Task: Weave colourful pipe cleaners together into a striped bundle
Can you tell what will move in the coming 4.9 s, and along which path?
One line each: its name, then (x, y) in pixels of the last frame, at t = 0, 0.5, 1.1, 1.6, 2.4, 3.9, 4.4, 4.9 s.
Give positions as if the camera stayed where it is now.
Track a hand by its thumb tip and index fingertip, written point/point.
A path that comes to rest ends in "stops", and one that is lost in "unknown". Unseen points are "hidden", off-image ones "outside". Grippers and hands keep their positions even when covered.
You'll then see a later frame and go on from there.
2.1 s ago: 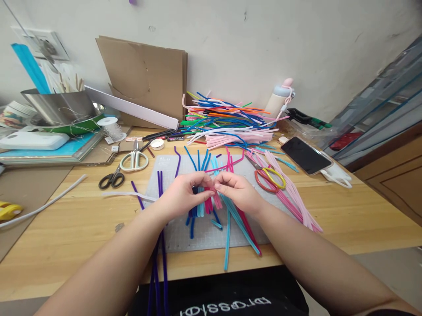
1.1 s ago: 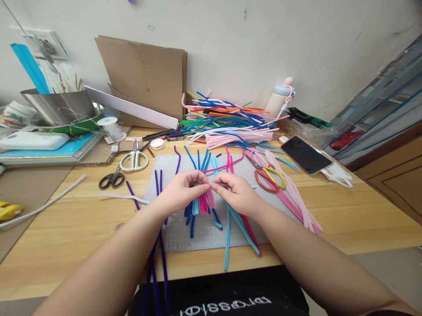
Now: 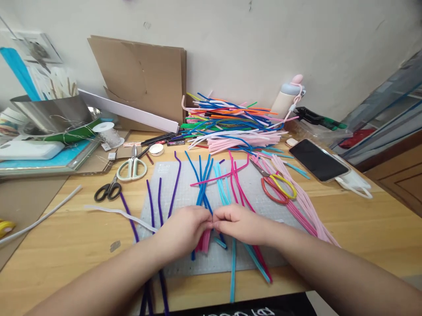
striped woven pipe cleaner bundle: (204, 239) (206, 248) (208, 249) (208, 226) (212, 218) (200, 214) (204, 213) (203, 212)
left hand: (210, 223)/(209, 234) (213, 233)/(210, 238) (211, 232)/(209, 242) (208, 222)/(208, 222) (206, 211)/(208, 206) (191, 195)/(192, 190) (200, 208)/(199, 196) (201, 209)/(199, 197)
right hand: (214, 225)/(220, 234) (218, 236)/(223, 241) (223, 240)/(227, 245) (217, 224)/(216, 225) (215, 213)/(215, 218) (205, 208)/(203, 206) (205, 208)/(207, 208) (205, 207)/(204, 203)

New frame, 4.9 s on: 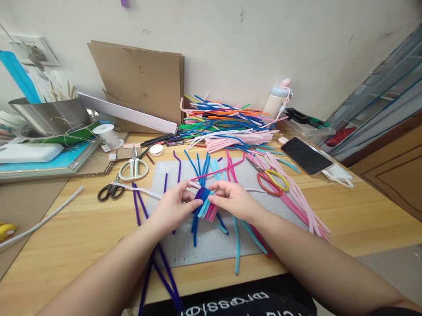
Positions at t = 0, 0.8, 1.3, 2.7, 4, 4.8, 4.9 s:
striped woven pipe cleaner bundle: (206, 205) (200, 198) (193, 199) (187, 201) (190, 210) (209, 203) (209, 205)
hot pink pipe cleaner: (220, 170) (220, 170) (220, 170) (261, 193) stops
left hand: (204, 201)/(202, 191) (195, 188)/(194, 177) (194, 190)/(194, 194) (191, 190)/(192, 187) (195, 197)/(197, 198) (213, 187)/(211, 189) (213, 189)/(211, 191)
right hand: (208, 199)/(206, 196) (214, 191)/(210, 192) (216, 188)/(212, 186) (248, 178)/(243, 180) (290, 143)/(286, 140) (215, 191)/(213, 196) (215, 192)/(211, 196)

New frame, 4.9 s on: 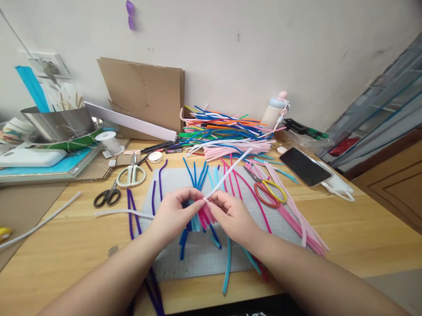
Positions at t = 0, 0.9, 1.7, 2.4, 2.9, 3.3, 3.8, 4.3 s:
left hand: (206, 200)/(204, 201) (204, 203)/(206, 199) (206, 205)/(207, 206) (205, 205)/(204, 201) (206, 206)/(207, 209) (207, 207)/(207, 210) (207, 207)/(207, 212) (201, 205)/(205, 207)
right hand: (208, 203)/(205, 207) (206, 207)/(206, 211) (205, 208)/(206, 209) (206, 208)/(206, 208) (209, 208)/(208, 212) (208, 209)/(210, 215) (207, 211)/(210, 216) (210, 209)/(210, 212)

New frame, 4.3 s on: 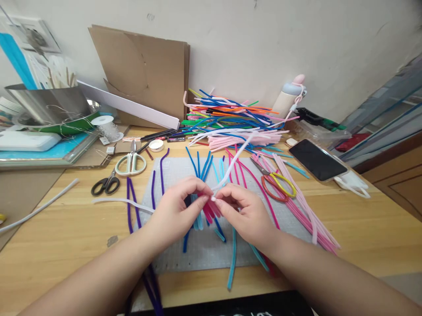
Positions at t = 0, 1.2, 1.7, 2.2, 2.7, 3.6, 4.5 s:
striped woven pipe cleaner bundle: (207, 212) (201, 218) (201, 219) (200, 219) (202, 222) (201, 224) (201, 226)
red and yellow scissors: (276, 183) (270, 179) (287, 175) (305, 165) (251, 220) (250, 217) (245, 213)
light pink pipe cleaner: hidden (262, 240) (263, 242) (262, 242) (238, 224) (234, 224) (232, 223)
left hand: (207, 197)/(211, 200) (210, 195)/(207, 197) (208, 196)/(208, 199) (208, 197)/(209, 199) (209, 201)/(213, 199) (209, 202)/(215, 202) (210, 205)/(215, 203)
right hand: (216, 202)/(216, 205) (274, 185)/(273, 181) (273, 171)/(276, 176) (301, 155)/(276, 170) (238, 227)/(250, 218) (240, 221)/(252, 215) (238, 219)/(246, 207)

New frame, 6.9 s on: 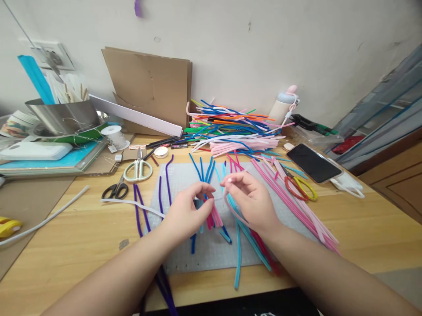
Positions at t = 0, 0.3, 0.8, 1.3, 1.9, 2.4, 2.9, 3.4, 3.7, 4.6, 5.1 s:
striped woven pipe cleaner bundle: (211, 215) (207, 210) (207, 210) (207, 211) (208, 213) (209, 215) (209, 214) (209, 217) (210, 225) (213, 216) (213, 218)
light pink pipe cleaner: (228, 195) (297, 233) (303, 235) (302, 235) (301, 235) (301, 235) (300, 234) (300, 235) (288, 229) (247, 174) (247, 174)
left hand: (211, 201)/(215, 194) (203, 198)/(211, 191) (207, 196)/(210, 193) (210, 197)/(211, 197) (211, 193)/(212, 200) (214, 199)/(213, 201) (214, 199)/(212, 199) (215, 200)/(211, 204) (219, 207)/(213, 210) (218, 208)/(219, 214) (219, 208)/(218, 213)
right hand: (227, 185)/(228, 186) (218, 201)/(218, 202) (212, 201)/(213, 202) (212, 201)/(212, 200) (212, 202)/(212, 201) (213, 202)/(214, 201) (213, 203)/(213, 200) (212, 207)/(211, 205) (220, 206)/(217, 210) (222, 205)/(221, 212) (221, 205)/(221, 211)

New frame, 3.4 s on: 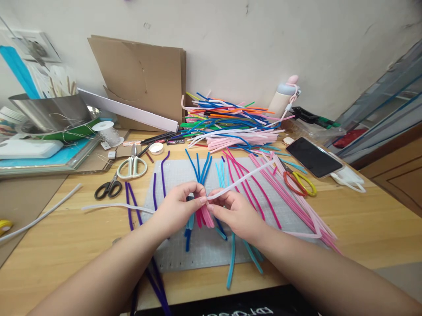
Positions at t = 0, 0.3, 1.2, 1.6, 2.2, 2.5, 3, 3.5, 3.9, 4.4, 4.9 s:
striped woven pipe cleaner bundle: (202, 216) (203, 224) (205, 215) (206, 217) (207, 215) (206, 216) (205, 217) (202, 220) (204, 221) (205, 222) (206, 224)
light pink pipe cleaner: (297, 234) (283, 228) (241, 170) (241, 170) (240, 163) (250, 154) (251, 144) (244, 159) (228, 149) (201, 152) (200, 154)
left hand: (208, 198)/(204, 203) (212, 206)/(206, 208) (211, 207)/(212, 213) (212, 206)/(211, 211) (209, 206)/(210, 209) (212, 204)/(208, 207) (210, 204)/(202, 200) (210, 202)/(206, 203) (209, 202)/(205, 199) (210, 200)/(210, 202) (211, 199)/(209, 202)
right hand: (206, 205)/(205, 203) (214, 204)/(211, 208) (214, 203)/(215, 211) (214, 204)/(215, 209) (214, 202)/(215, 207) (215, 204)/(214, 208) (213, 210)/(214, 212) (210, 206)/(215, 206) (211, 204)/(211, 202) stops

